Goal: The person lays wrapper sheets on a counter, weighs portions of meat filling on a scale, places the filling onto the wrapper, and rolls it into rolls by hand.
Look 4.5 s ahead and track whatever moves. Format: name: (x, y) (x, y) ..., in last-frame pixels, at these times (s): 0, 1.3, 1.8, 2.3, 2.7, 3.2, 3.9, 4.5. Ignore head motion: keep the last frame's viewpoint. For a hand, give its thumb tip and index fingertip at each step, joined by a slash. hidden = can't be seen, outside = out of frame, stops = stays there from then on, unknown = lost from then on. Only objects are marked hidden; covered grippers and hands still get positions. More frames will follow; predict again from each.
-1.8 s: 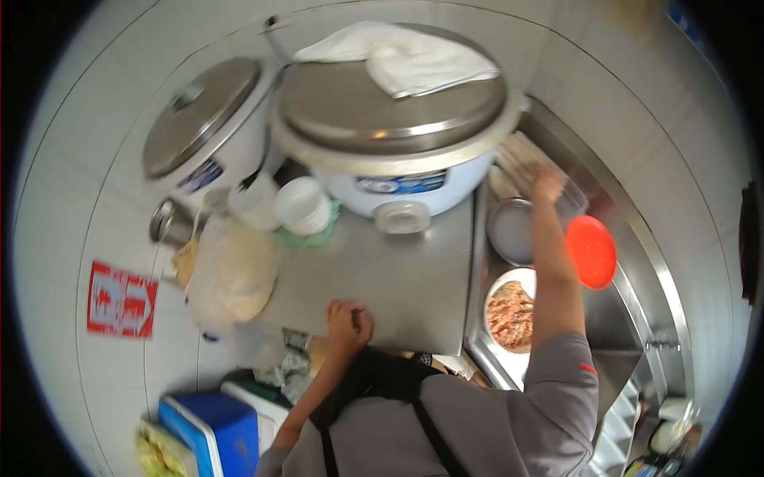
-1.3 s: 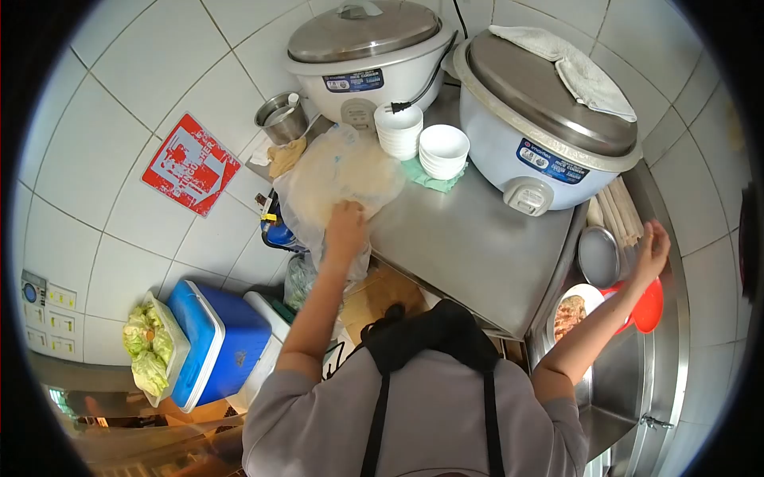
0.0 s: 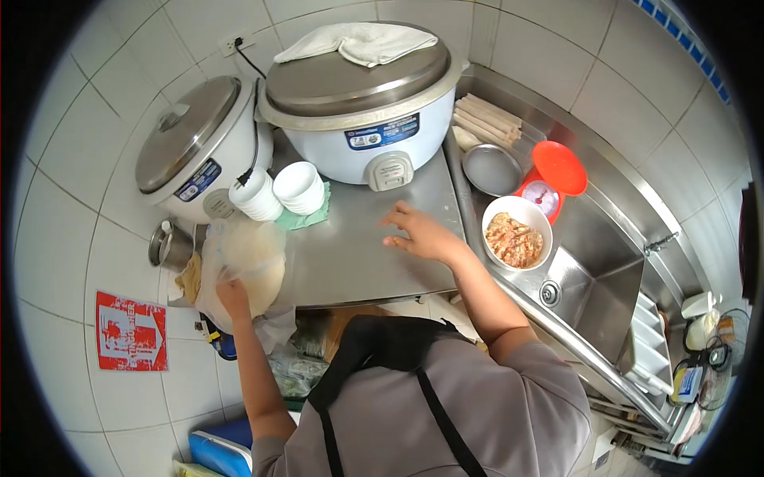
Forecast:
torn round wrapper sheet: hidden (355, 221) (403, 246) (408, 249) (385, 264) (398, 246) (413, 237) (473, 132)
round wrapper sheet: hidden (325, 288) (324, 272) (322, 273) (309, 265) (334, 263) (319, 256) (322, 247)
left hand: (234, 271)/(234, 272) (298, 214)/(304, 209) (330, 285)/(314, 275) (296, 272)/(295, 259) (272, 250)/(265, 232) (345, 236)/(321, 210) (400, 229)/(412, 220) (350, 277)/(332, 263)
right hand: (387, 243)/(384, 224) (397, 195)/(387, 189) (443, 216)/(445, 203) (442, 213)/(450, 202) (388, 269)/(380, 259) (392, 238)/(393, 214) (431, 228)/(417, 224) (481, 121)/(478, 115)

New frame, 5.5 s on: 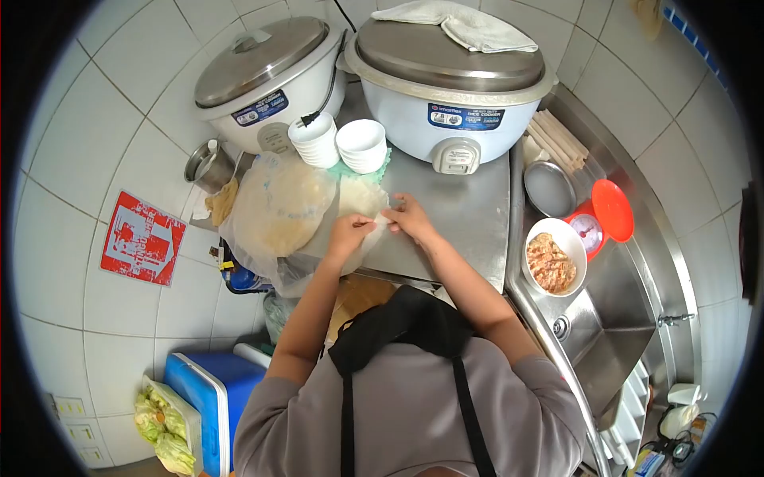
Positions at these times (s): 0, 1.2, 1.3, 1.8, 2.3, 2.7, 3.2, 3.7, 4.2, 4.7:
round wrapper sheet: (363, 212) (442, 234) (452, 196) (441, 207) (438, 232) (441, 230) (457, 233) (436, 226) stops
left hand: (374, 224)/(370, 224) (401, 223)/(401, 213) (394, 207)/(394, 196) (392, 217)/(405, 211) (392, 240)/(391, 228) (389, 234)/(389, 222) (404, 224)/(399, 208) (397, 225)/(395, 205) (402, 241)/(396, 223) (389, 238)/(390, 231)
right hand: (386, 213)/(392, 199) (484, 230)/(487, 224) (499, 216)/(502, 213) (502, 231)/(492, 221) (489, 241)/(488, 232) (515, 233)/(512, 221) (476, 243)/(479, 241) (473, 240)/(476, 230) (530, 229)/(530, 228) (532, 241)/(541, 237)

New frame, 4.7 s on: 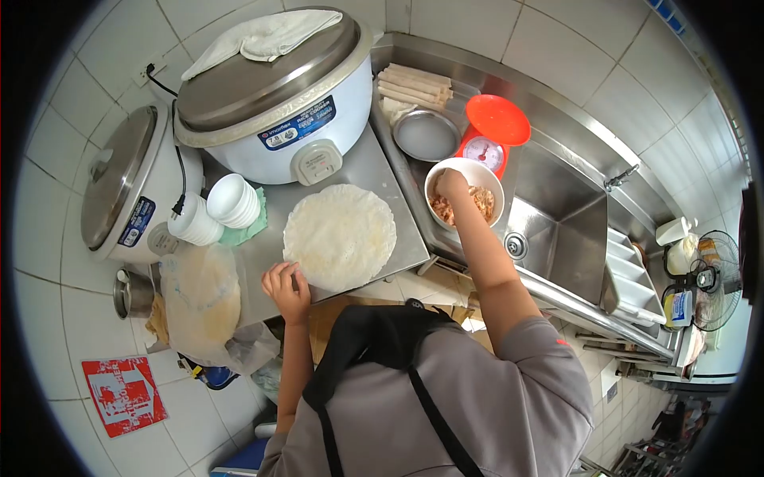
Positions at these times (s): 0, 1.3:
portion of meat filling: (446, 191) (502, 120)
right hand: (435, 192)/(442, 182) (499, 93)/(499, 91)

